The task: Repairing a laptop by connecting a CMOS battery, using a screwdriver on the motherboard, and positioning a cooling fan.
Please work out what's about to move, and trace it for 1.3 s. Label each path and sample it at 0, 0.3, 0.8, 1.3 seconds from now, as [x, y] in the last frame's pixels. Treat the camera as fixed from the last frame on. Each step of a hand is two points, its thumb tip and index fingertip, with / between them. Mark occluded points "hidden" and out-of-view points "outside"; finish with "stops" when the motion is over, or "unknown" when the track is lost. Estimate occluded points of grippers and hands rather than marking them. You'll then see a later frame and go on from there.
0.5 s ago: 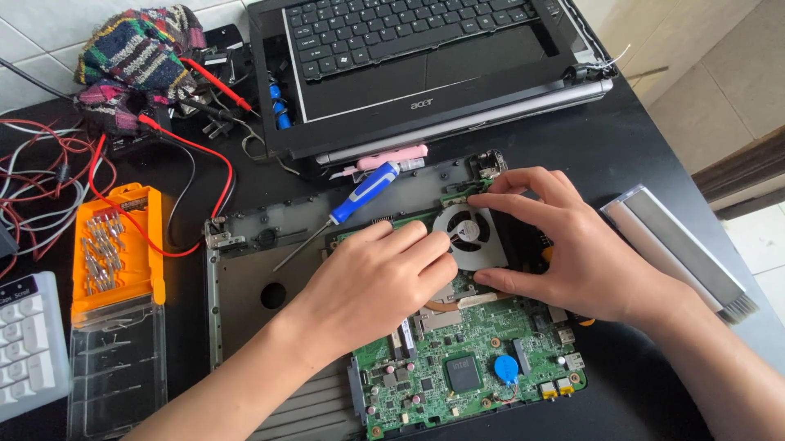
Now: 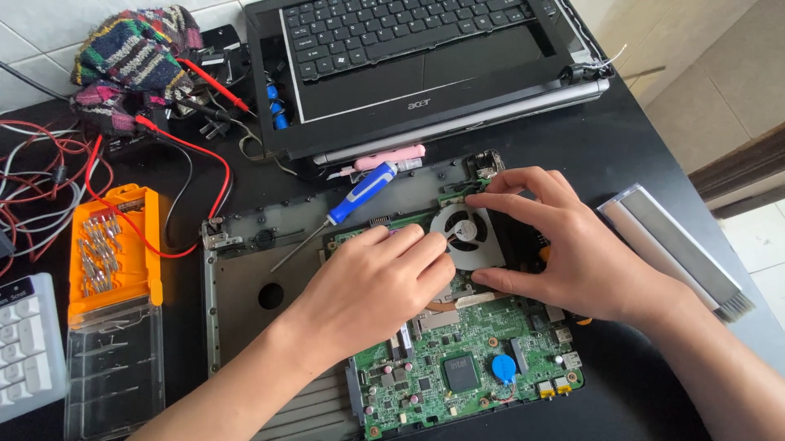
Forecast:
left hand: [423, 259]/[426, 274] [427, 259]/[427, 273] [417, 258]/[423, 276] [442, 275]/[423, 285]

